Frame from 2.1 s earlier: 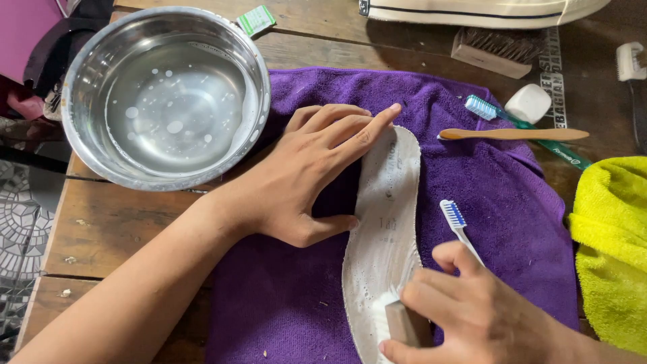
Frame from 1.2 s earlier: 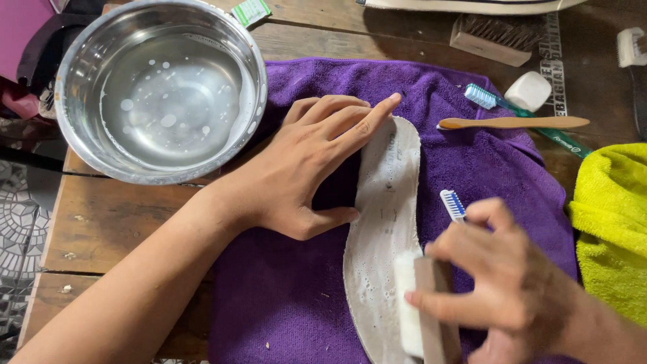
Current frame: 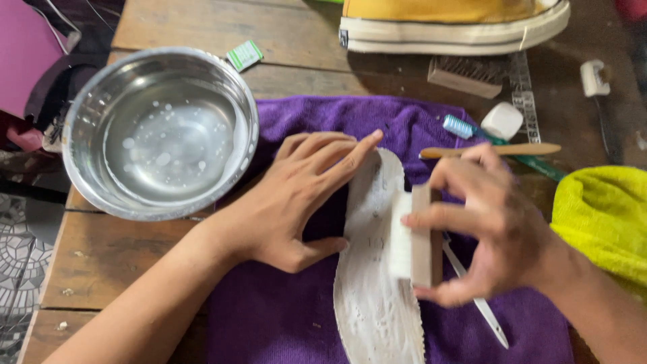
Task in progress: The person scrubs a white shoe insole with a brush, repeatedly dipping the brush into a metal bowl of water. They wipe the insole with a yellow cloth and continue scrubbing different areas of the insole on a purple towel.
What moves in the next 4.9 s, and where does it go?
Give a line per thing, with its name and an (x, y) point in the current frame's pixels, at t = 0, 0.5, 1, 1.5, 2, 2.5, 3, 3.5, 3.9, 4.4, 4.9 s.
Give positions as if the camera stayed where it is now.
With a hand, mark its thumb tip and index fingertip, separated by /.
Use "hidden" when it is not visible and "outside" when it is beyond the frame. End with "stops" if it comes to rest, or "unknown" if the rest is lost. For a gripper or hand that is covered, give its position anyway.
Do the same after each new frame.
wooden scrub brush with white bristles: (417, 238) (406, 226) (405, 269) (388, 298) (395, 218) (384, 313) (374, 255) (414, 188) (437, 156) (424, 166) (418, 161)
white shoe insole: (372, 263) (372, 263) (372, 263) (372, 263) (372, 263) (372, 263) (372, 263) (372, 263) (372, 263) (399, 295) (408, 295)
left hand: (342, 253)/(378, 136) (344, 253)/(379, 136) (348, 251)/(379, 134) (346, 250)/(377, 134) (345, 252)/(375, 135) (344, 253)/(374, 135) (344, 253)/(374, 136) (344, 253)/(379, 138) (361, 269)/(344, 251) outside outside
right hand: (410, 290)/(408, 221) (401, 279)/(401, 210) (401, 324)/(391, 254) (418, 351)/(371, 290) (380, 266)/(387, 202) (384, 307)/(373, 319) (365, 306)/(364, 240) (406, 240)/(412, 167) (440, 187)/(433, 133) (412, 209)/(443, 124) (404, 203)/(437, 136)

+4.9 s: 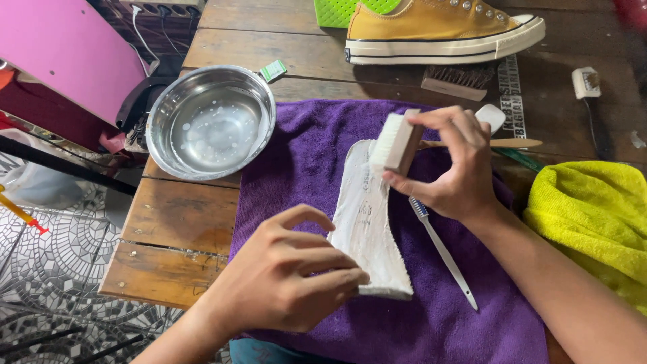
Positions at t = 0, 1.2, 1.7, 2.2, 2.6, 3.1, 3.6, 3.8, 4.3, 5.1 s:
wooden scrub brush with white bristles: (395, 144) (409, 140) (394, 159) (382, 159) (390, 185) (386, 194) (384, 233) (383, 255) (377, 243) (271, 121)
left hand: (365, 280)/(361, 282) (370, 326)/(400, 265) (368, 207)/(368, 122) (365, 218)/(365, 129) (365, 220)/(364, 128) (361, 224)/(364, 130) (361, 226)/(364, 129) (361, 227)/(365, 129) (361, 226)/(365, 129) (365, 221)/(357, 128)
right hand: (383, 177)/(411, 124) (401, 168)/(423, 118) (384, 195)/(400, 134) (371, 194)/(374, 132) (387, 227)/(390, 164) (382, 229)/(376, 173) (373, 271)/(374, 209) (382, 295)/(375, 231) (371, 282)/(367, 221) (288, 161)/(254, 90)

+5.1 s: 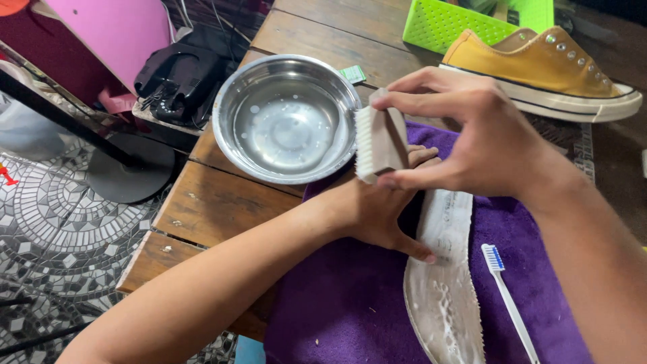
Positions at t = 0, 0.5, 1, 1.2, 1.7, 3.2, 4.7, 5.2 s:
wooden scrub brush with white bristles: (381, 140) (323, 122) (322, 124) (322, 124) (335, 117) (494, 245) (461, 308) (444, 327)
left hand: (430, 262)/(440, 161) (436, 262)/(438, 156) (435, 263)/(434, 164) (435, 262)/(436, 163) (434, 261)/(436, 158) (433, 261)/(457, 163) (421, 248)/(458, 174) (419, 250)/(456, 174)
right hand: (385, 186)/(373, 102) (321, 151)/(309, 94) (318, 155)/(306, 101) (318, 155)/(307, 100) (328, 152)/(316, 94) (482, 296)/(515, 194) (448, 350)/(444, 290) (431, 352)/(426, 352)

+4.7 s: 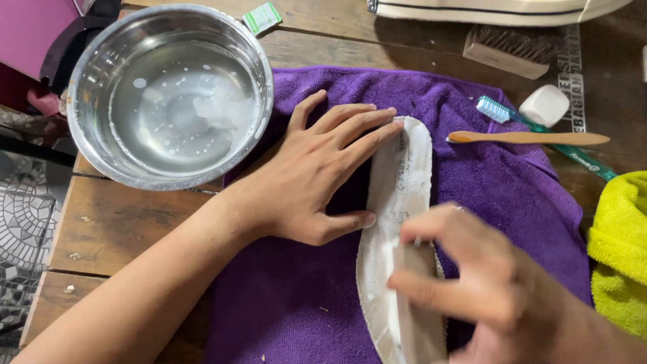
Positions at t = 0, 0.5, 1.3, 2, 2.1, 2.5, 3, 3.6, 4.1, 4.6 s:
wooden scrub brush with white bristles: (414, 298) (400, 319) (388, 310) (392, 318) (403, 282) (396, 275) (401, 200) (406, 200) (402, 158) (403, 131)
left hand: (371, 225)/(403, 126) (371, 226)/(401, 127) (372, 226)/(401, 127) (370, 227)/(401, 128) (370, 224)/(403, 128) (361, 224)/(402, 129) (351, 220)/(386, 95) (351, 210)/(382, 85) (355, 210)/(375, 80) (348, 210)/(373, 78)
right hand: (401, 352)/(394, 280) (384, 354)/(381, 351) outside/(359, 305) (380, 347)/(372, 345) (394, 333)/(377, 262) (381, 327)/(371, 257) (385, 253)/(380, 185) (388, 256)/(385, 185) (382, 206)/(397, 127) (385, 173)/(412, 108)

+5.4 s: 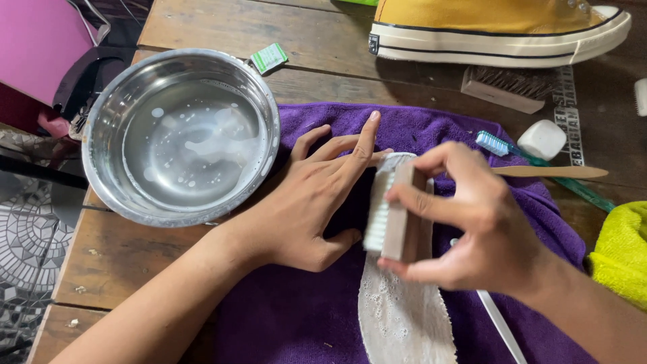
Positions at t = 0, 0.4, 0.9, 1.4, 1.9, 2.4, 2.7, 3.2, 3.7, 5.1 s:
wooden scrub brush with white bristles: (396, 215) (409, 173) (408, 227) (423, 189) (431, 233) (436, 226) (439, 224) (440, 200) (436, 251) (404, 190)
bamboo toothbrush: (536, 172) (536, 172) (536, 172) (536, 172) (536, 172) (536, 172) (598, 193) (571, 192) (550, 190) (550, 190)
left hand: (347, 243)/(375, 122) (352, 244)/(380, 127) (355, 242)/(382, 128) (373, 250)/(389, 132) (368, 253)/(396, 136) (371, 252)/(392, 133) (368, 253)/(395, 137) (371, 254)/(401, 144) (368, 255)/(397, 138) (374, 251)/(381, 123)
right hand: (381, 266)/(390, 195) (397, 215)/(409, 154) (391, 275)/(401, 210) (406, 236)/(413, 174) (429, 285)/(413, 217) (429, 285)/(422, 216) (434, 286)/(426, 212) (426, 255)/(432, 192) (434, 312)/(418, 240) (386, 230)/(408, 163)

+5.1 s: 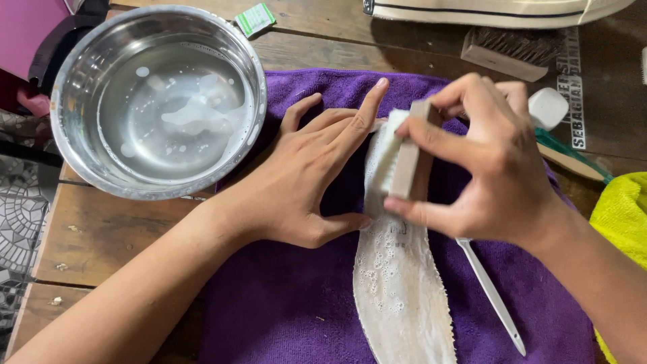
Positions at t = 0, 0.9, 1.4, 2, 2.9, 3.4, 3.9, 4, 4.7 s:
wooden scrub brush with white bristles: (401, 162) (409, 172) (406, 252) (398, 269) (453, 209) (363, 148) (190, 94) (195, 103) (200, 98)
left hand: (369, 225)/(379, 87) (363, 228)/(381, 95) (371, 228)/(383, 96) (364, 226)/(382, 98) (363, 223)/(398, 112) (368, 219)/(366, 170) (362, 225)/(369, 169) (360, 222)/(380, 147) (369, 218)/(381, 143)
right hand: (382, 204)/(406, 132) (398, 226)/(409, 157) (389, 302)/(391, 236) (384, 313)/(389, 250) (447, 269)/(444, 195) (370, 227)/(338, 101) (181, 159)/(169, 58) (184, 162)/(176, 77) (190, 152)/(175, 77)

